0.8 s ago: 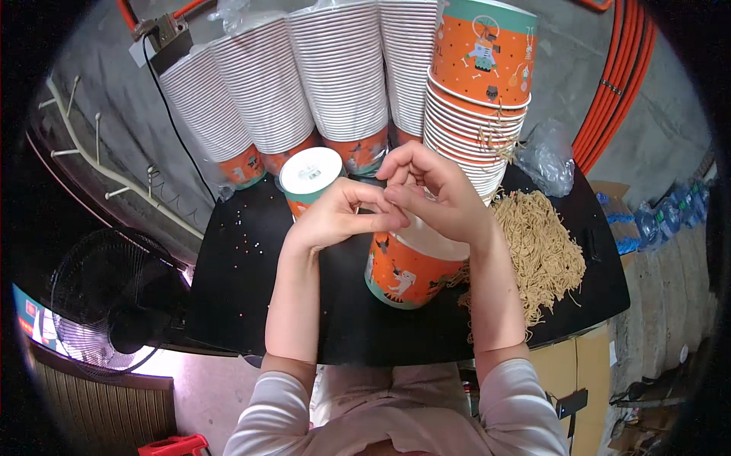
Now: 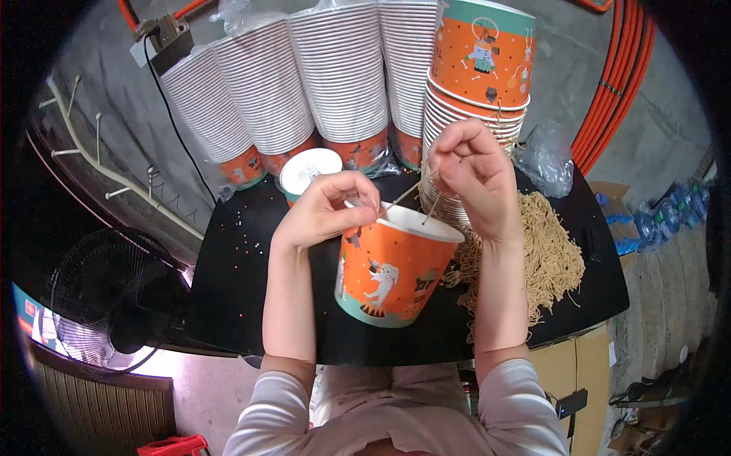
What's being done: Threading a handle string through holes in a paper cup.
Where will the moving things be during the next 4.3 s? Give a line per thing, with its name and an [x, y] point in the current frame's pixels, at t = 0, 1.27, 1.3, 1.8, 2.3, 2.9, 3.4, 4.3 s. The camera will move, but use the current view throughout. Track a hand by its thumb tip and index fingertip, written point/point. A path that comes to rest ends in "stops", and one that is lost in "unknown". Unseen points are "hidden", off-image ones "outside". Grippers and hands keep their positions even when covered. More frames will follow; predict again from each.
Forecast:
orange and teal paper cup: [394, 268] [330, 216] [323, 218] [381, 128] [480, 13] [477, 44] stops
orange and teal paper cup: [308, 178] [308, 178] [308, 178] [308, 178] [308, 178] [313, 196] [312, 193] [254, 156]
orange and teal paper cup: hidden hidden hidden hidden hidden hidden [336, 225] [390, 170]
left hand: [377, 219]/[376, 215] [261, 149]/[290, 150] [259, 147]/[292, 147] [240, 144]/[284, 121] [237, 158]/[246, 150] [338, 202]/[303, 151] [308, 166]/[292, 174] [231, 148]/[238, 144]
right hand: [438, 170]/[440, 141] [378, 281]/[343, 223] [381, 295]/[335, 227] [421, 205]/[475, 38] outside [529, 81]/[560, 65] [352, 202]/[363, 193] [423, 147]/[414, 139]

